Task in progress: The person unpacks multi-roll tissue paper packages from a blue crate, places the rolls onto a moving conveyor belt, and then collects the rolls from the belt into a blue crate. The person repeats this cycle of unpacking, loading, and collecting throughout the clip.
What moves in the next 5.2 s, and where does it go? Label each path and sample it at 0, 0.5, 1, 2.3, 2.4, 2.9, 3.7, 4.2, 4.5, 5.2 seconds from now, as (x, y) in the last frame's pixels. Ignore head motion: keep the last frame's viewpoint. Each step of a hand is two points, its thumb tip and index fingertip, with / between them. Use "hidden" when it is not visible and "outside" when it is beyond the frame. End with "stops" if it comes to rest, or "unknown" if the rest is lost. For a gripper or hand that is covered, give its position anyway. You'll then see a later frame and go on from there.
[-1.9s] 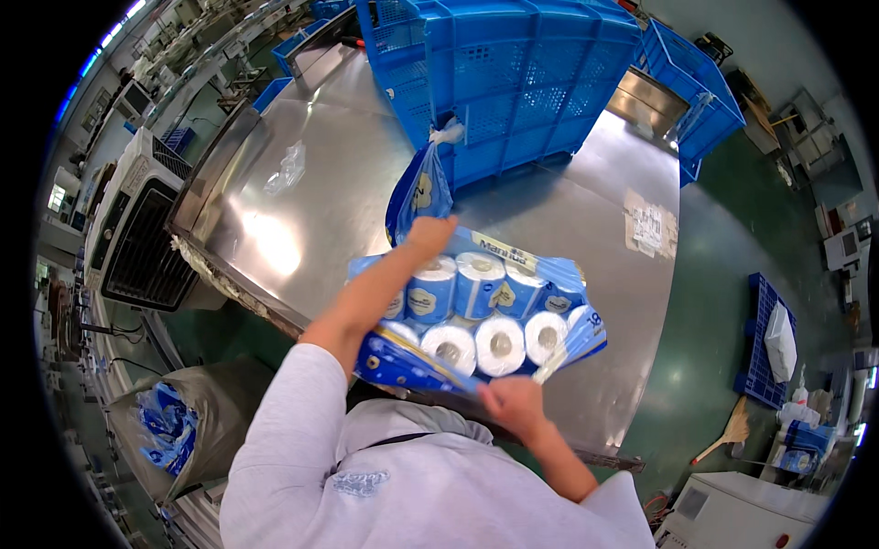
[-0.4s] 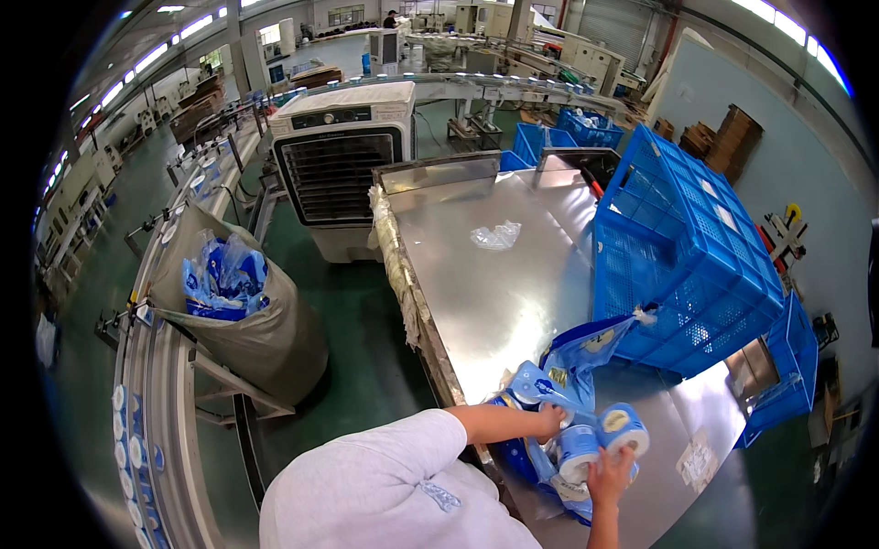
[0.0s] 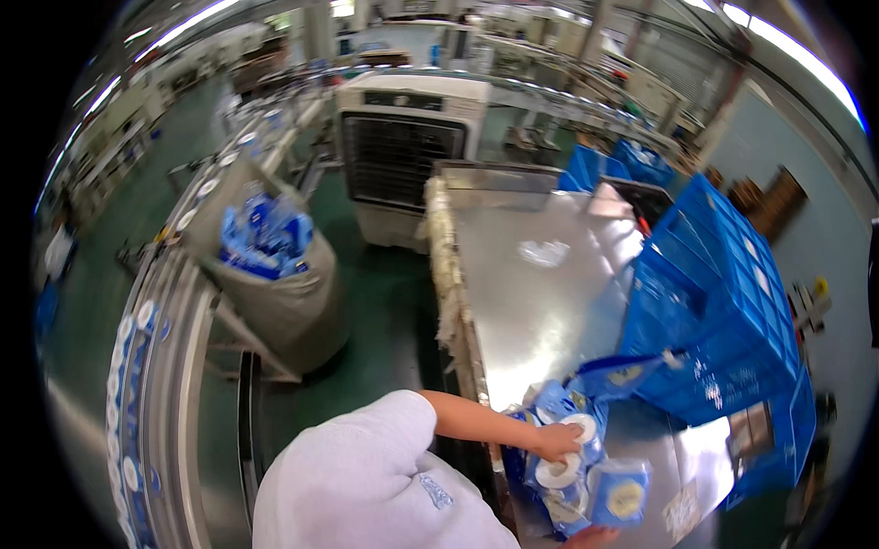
pair of blue-wrapped tissue rolls: (567, 450) (241, 325) (111, 423) (121, 458) hidden hidden hidden hidden hidden hidden
pair of blue-wrapped tissue rolls: (618, 491) (380, 346) (109, 309) (87, 374) (87, 374) hidden hidden hidden hidden hidden
blue-wrapped tissue roll: hidden hidden hidden hidden hidden hidden (543, 416) (550, 446) (439, 414) (134, 417)
pair of blue-wrapped tissue rolls: hidden hidden hidden hidden hidden (571, 495) (597, 484) (600, 483) (539, 435) (117, 326)
left hand: (563, 463)/(576, 450) (224, 338)/(216, 332) (120, 451)/(116, 453) (119, 456)/(117, 470) (113, 430)/(104, 431) (283, 344)/(290, 334) (522, 424)/(536, 422) (540, 439)/(552, 424) (407, 405)/(420, 387) (131, 423)/(128, 434)
right hand: (599, 490)/(613, 485) (412, 347)/(412, 334) (144, 306)/(149, 291) (148, 381)/(141, 367) (180, 379)/(176, 368) (420, 389)/(422, 386) (570, 497)/(580, 482) (595, 508)/(608, 496) (559, 445)/(557, 429) (139, 328)/(143, 313)

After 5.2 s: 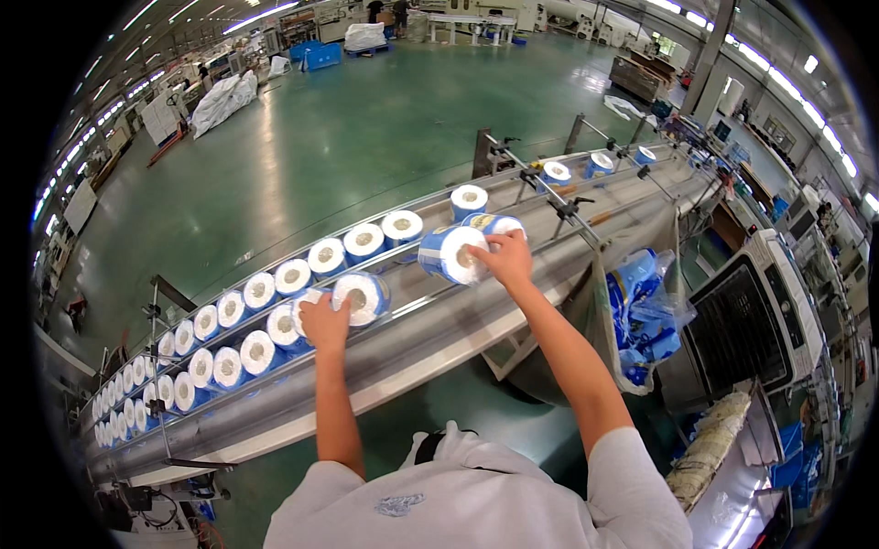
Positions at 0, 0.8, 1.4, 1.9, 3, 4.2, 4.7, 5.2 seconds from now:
blue plastic multi-roll wrapper: outside outside outside outside (615, 523) (458, 368) (649, 326) (589, 312)
pair of blue-wrapped tissue rolls: hidden hidden hidden outside outside (428, 259) hidden hidden
left hand: (346, 301)/(326, 296) (526, 354)/(533, 341) outside outside (570, 488)/(571, 480) (451, 386)/(452, 371) (618, 337)/(621, 306) (570, 348)/(567, 350)
right hand: (472, 254)/(488, 245) (612, 442)/(613, 436) outside outside outside (451, 303)/(446, 272) (635, 349)/(631, 343) (547, 343)/(541, 331)

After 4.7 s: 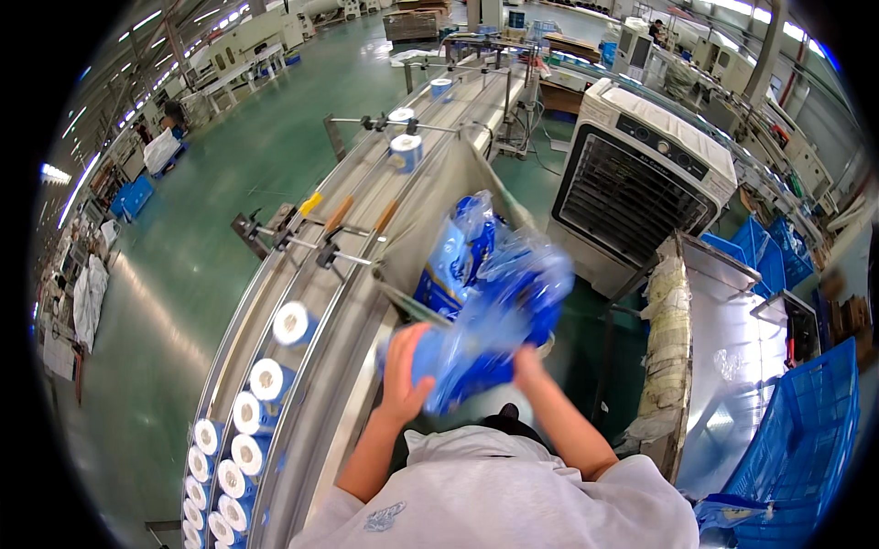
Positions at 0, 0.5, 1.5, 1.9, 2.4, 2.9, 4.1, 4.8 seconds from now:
blue plastic multi-roll wrapper: (481, 325) (446, 305) hidden hidden hidden hidden hidden hidden
left hand: (442, 374)/(428, 332) (444, 361)/(443, 364) (515, 359)/(519, 357) (581, 464)/(581, 463) outside outside outside outside
right hand: (499, 336)/(493, 328) (431, 357)/(420, 348) (552, 445)/(556, 440) outside outside outside unknown

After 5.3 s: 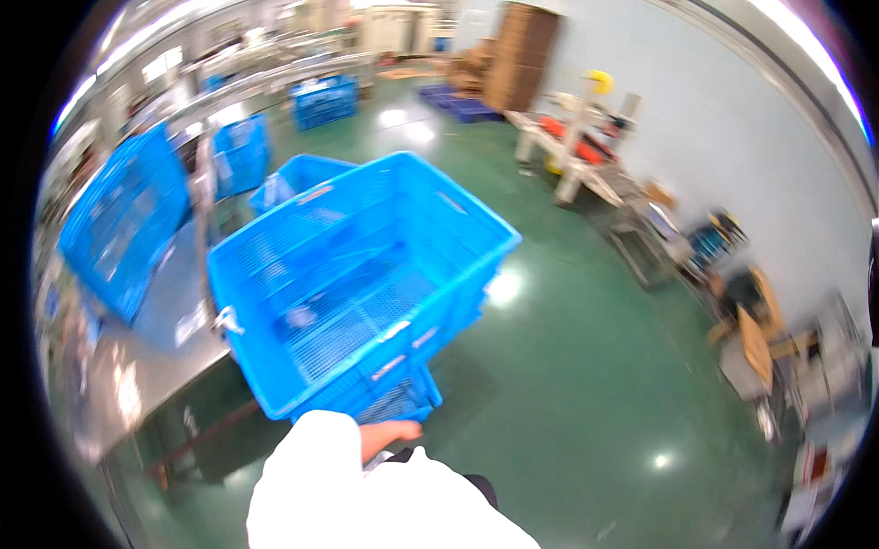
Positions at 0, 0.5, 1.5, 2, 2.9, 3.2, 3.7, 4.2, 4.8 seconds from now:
left hand: (411, 437)/(405, 438) (429, 386)/(423, 390) (457, 251)/(457, 258) (432, 186)/(433, 191) (365, 139)/(364, 142) (347, 131)/(346, 136) (310, 119)/(310, 122) (301, 109)/(301, 112) (287, 104)/(286, 107)
right hand: (486, 525)/(485, 529) (580, 391)/(581, 395) (555, 224)/(557, 226) (443, 128)/(441, 130) (412, 129)/(413, 130) (344, 94)/(342, 95) (380, 106)/(381, 106) (335, 98)/(336, 100) (319, 93)/(319, 95)

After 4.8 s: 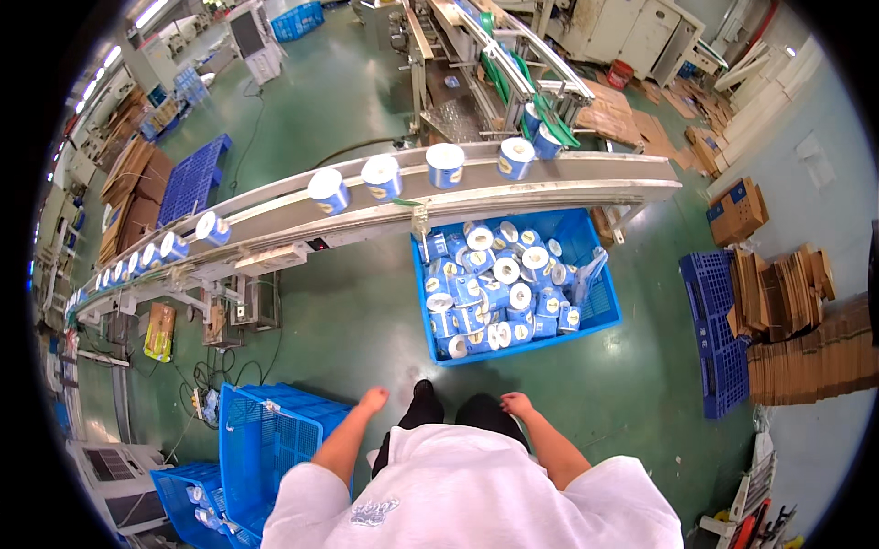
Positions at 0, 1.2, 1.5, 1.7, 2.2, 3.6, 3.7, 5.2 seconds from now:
blue-wrapped tissue roll: (467, 344) (457, 309) (465, 278) (401, 193) (337, 164) hidden hidden hidden
pair of blue-wrapped tissue rolls: (519, 295) (517, 260) (516, 270) (522, 256) (500, 188) (366, 178) (366, 178) hidden
blue-wrapped tissue roll: hidden (438, 281) (438, 281) (438, 281) (438, 281) (438, 281) (438, 281) (444, 253)
left hand: (388, 394)/(387, 396) (450, 310)/(437, 302) (449, 283)/(443, 269) (380, 208)/(370, 195) (392, 190)/(393, 164) (262, 206)/(239, 204) (266, 200)/(245, 197) (446, 227)/(441, 211)
right hand: (501, 397)/(499, 397) (526, 275)/(517, 279) (521, 271)/(512, 275) (533, 277)/(533, 280) (510, 214)/(512, 201) (458, 167)/(471, 178) (462, 167)/(473, 177) (520, 277)/(529, 272)

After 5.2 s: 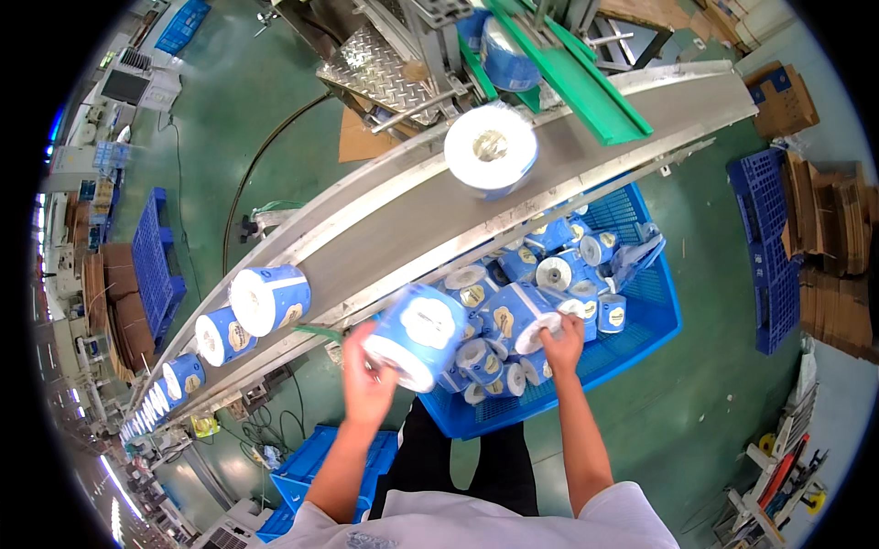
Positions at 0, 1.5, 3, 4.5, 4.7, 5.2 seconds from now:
blue-wrapped tissue roll: (415, 336) (219, 341) hidden hidden hidden hidden
blue-wrapped tissue roll: (523, 318) (272, 297) hidden hidden hidden hidden
blue-wrapped tissue roll: hidden (480, 284) (349, 238) hidden hidden hidden
blue-wrapped tissue roll: hidden hidden (471, 297) (362, 260) (334, 245) (228, 326)
left hand: (391, 361)/(373, 327) (452, 385)/(449, 372) (439, 380)/(441, 374) (289, 297)/(293, 267) (292, 290)/(273, 274) (459, 367)/(453, 366)
right hand: (543, 330)/(555, 313) (472, 276)/(483, 258) (475, 292)/(486, 282) (398, 220)/(385, 230) (382, 227)/(386, 218) (521, 372)/(527, 370)

